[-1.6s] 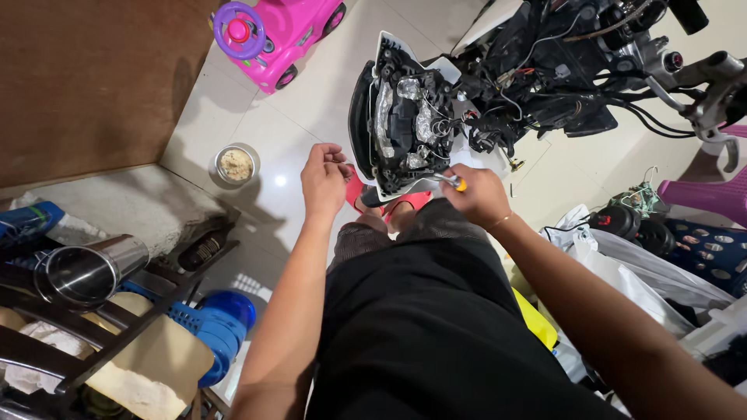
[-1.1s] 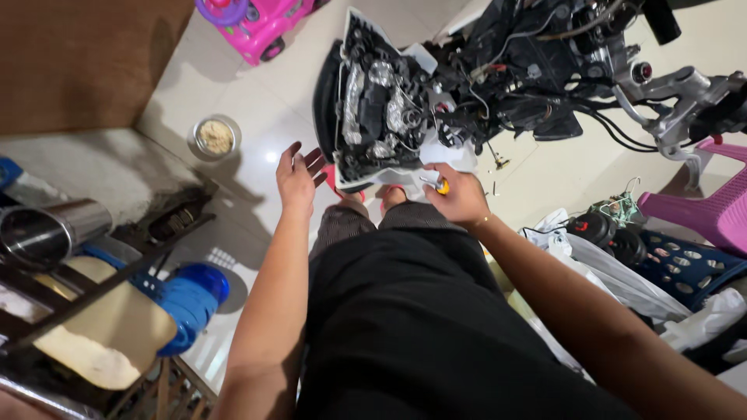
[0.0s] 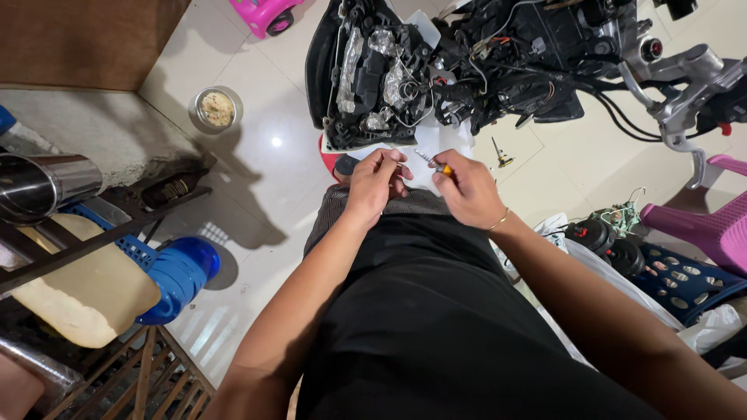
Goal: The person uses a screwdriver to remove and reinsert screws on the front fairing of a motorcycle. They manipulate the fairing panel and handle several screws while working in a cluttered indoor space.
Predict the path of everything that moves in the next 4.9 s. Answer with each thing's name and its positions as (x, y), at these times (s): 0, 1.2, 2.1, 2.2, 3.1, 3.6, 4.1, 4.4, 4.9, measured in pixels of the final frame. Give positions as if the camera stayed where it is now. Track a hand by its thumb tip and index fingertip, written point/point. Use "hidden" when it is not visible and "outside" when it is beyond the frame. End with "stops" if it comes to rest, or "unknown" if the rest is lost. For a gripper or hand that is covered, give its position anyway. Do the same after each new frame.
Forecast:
yellow and red handled screwdriver: (444, 169) (459, 190) (458, 195) (463, 192) (455, 175) (445, 148) (434, 141) (428, 140) (419, 134)
small metal screw: (400, 163) (419, 170) (419, 178) (420, 181) (424, 155) (417, 135) (411, 132) hidden hidden
left hand: (394, 155)/(405, 163) (414, 170)/(425, 170) (415, 177)/(427, 174) (416, 180)/(428, 176) (420, 155)/(424, 157) (389, 143)/(371, 144) (379, 118)/(365, 117) (383, 120)/(365, 119) (385, 124)/(360, 124)
right hand: (438, 175)/(438, 164) (454, 192)/(450, 180) (451, 200)/(448, 190) (453, 198)/(453, 190) (447, 180)/(453, 168) (440, 154)/(448, 144) (430, 148)/(439, 139) (428, 146)/(435, 137) (428, 140)/(424, 127)

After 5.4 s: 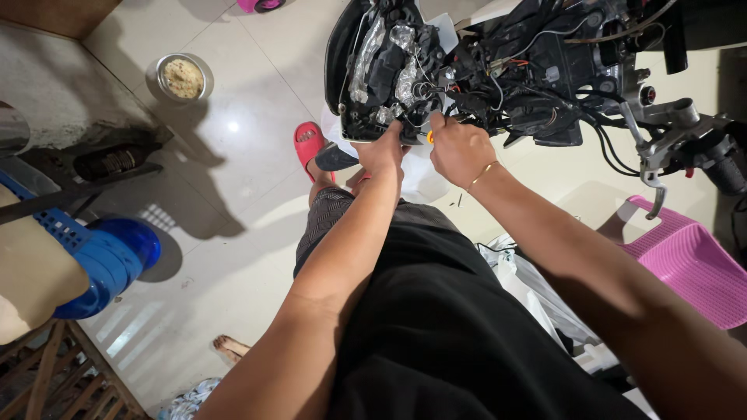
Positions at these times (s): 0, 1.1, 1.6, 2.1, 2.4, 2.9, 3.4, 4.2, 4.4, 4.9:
left hand: (398, 123)/(365, 121) (401, 124)/(370, 123) (402, 126)/(372, 126) (404, 128)/(379, 125) (403, 127)/(375, 129) (405, 126)/(379, 128) (406, 126)/(384, 124) stops
right hand: (435, 149)/(442, 131) (438, 142)/(446, 134) (440, 145)/(448, 140) (441, 148)/(444, 139) (431, 139)/(448, 146) (431, 134)/(447, 150) (430, 133)/(449, 135) (438, 141)/(452, 142) (445, 147)/(451, 139) (447, 148)/(450, 135)

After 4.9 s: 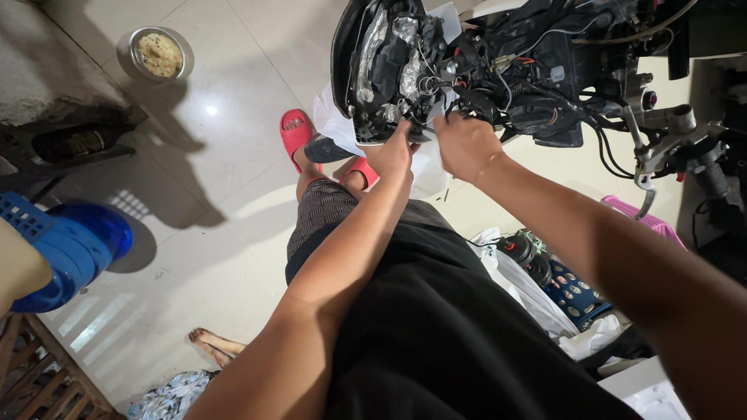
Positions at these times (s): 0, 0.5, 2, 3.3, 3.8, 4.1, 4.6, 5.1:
yellow and red handled screwdriver: (432, 132) (435, 133) (445, 138) (455, 150) (452, 153) (453, 155) stops
white and black motorcycle front fairing: (390, 70) (392, 68) (386, 86) (376, 130) (377, 122) (377, 129) (380, 127) (383, 127)
left hand: (408, 121)/(386, 117) (411, 123)/(391, 115) (357, 57)/(375, 57) (349, 114)/(368, 110) (362, 133)/(381, 130) (365, 137)/(385, 134) stops
right hand: (447, 144)/(451, 131) (436, 132)/(457, 139) (443, 147)/(455, 134) (452, 157)/(465, 149) (447, 161)/(462, 155) (446, 160)/(461, 158) (458, 161)/(468, 158) (457, 152)/(463, 162)

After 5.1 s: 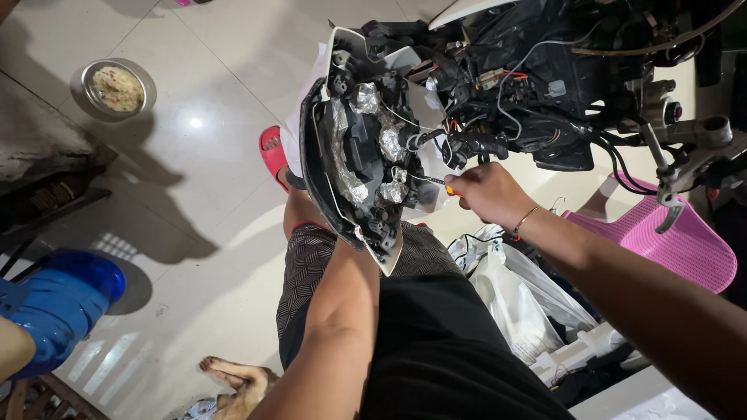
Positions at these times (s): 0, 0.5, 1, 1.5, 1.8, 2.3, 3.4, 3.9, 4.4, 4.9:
yellow and red handled screwdriver: (449, 188) (447, 183) (439, 187) (431, 201) (431, 202) (435, 194) (430, 189) (428, 193) (415, 195) (411, 192)
white and black motorcycle front fairing: (365, 145) (369, 147) (371, 129) (371, 121) (365, 129) (369, 130) (370, 137) (373, 148) (383, 136) (376, 134)
left hand: (347, 159)/(372, 150) (343, 160)/(369, 149) (334, 165)/(360, 151) (322, 178)/(352, 161) (333, 190)/(368, 173) (332, 186)/(370, 175) (379, 168)/(377, 207) (373, 168)/(376, 203) (375, 178)/(377, 207) (368, 185)/(377, 214)
right hand: (448, 183)/(457, 190) (440, 190)/(458, 189) (447, 197)/(459, 190) (451, 207)/(452, 198) (447, 207)/(448, 195) (438, 201)/(438, 186) (440, 191)/(429, 176) (438, 193)/(427, 182) (431, 196)/(433, 186) (422, 192)/(412, 179)

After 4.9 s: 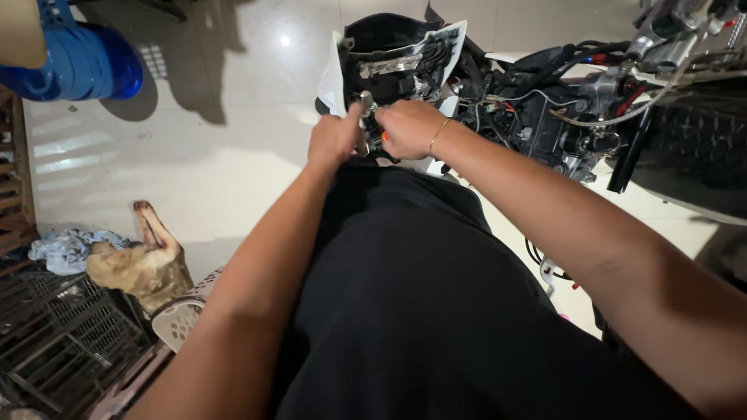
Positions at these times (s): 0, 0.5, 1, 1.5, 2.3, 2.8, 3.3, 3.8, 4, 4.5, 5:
yellow and red handled screwdriver: (385, 135) (382, 129) (380, 136) (379, 148) stops
left hand: (361, 106)/(353, 141) (383, 138)/(345, 133) (387, 146)/(363, 156) (385, 147)/(366, 159) (387, 153)/(368, 166) (387, 152)/(368, 166) (385, 151)/(365, 161) (385, 148)/(364, 162) (384, 151)/(364, 162) (382, 147)/(363, 161) (388, 151)/(365, 163)
right hand: (391, 139)/(393, 128) (381, 139)/(387, 124) (388, 145)/(385, 127) (388, 149)/(386, 139) (387, 161)/(390, 142) (396, 153)/(395, 143) (387, 152)/(388, 139) (379, 144)/(395, 138) (385, 153)/(382, 132) (374, 141)/(392, 137) (389, 154)/(393, 138)

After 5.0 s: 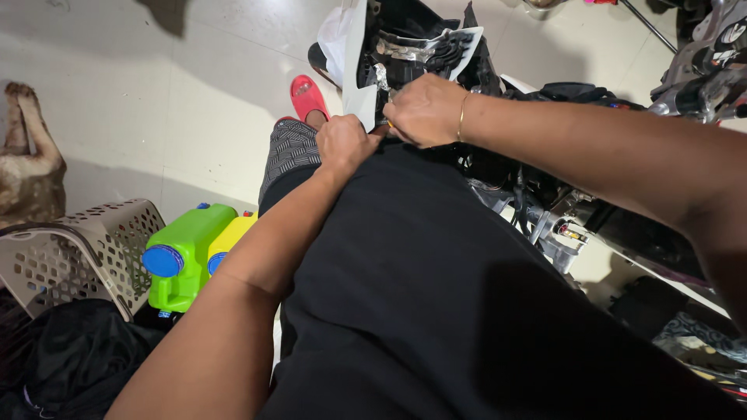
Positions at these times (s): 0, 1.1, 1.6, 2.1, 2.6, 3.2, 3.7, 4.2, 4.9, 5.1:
yellow and red handled screwdriver: (389, 124) (386, 124) (392, 121) (386, 126) (389, 121) (390, 117) (392, 120) (426, 133) (395, 112) (392, 121)
white and black motorcycle front fairing: (410, 58) (407, 61) (408, 61) (403, 59) (404, 64) (402, 65) (407, 60) (411, 66) (421, 38) (410, 58)
left hand: (386, 128)/(356, 133) (386, 132)/(352, 137) (386, 131)/(354, 136) (383, 131)/(350, 136) (384, 131)/(353, 138) (387, 129)/(353, 138) (386, 134)/(355, 135) (384, 127)/(354, 125) outside (441, 36)/(444, 8)
right hand: (396, 129)/(405, 114) (387, 123)/(404, 116) (393, 133)/(407, 122) (396, 132)/(399, 119) (384, 131)/(401, 123) (383, 128)/(402, 123) (387, 131)/(402, 118) (430, 144)/(432, 124) (368, 115)/(387, 110) (375, 120)/(387, 117)

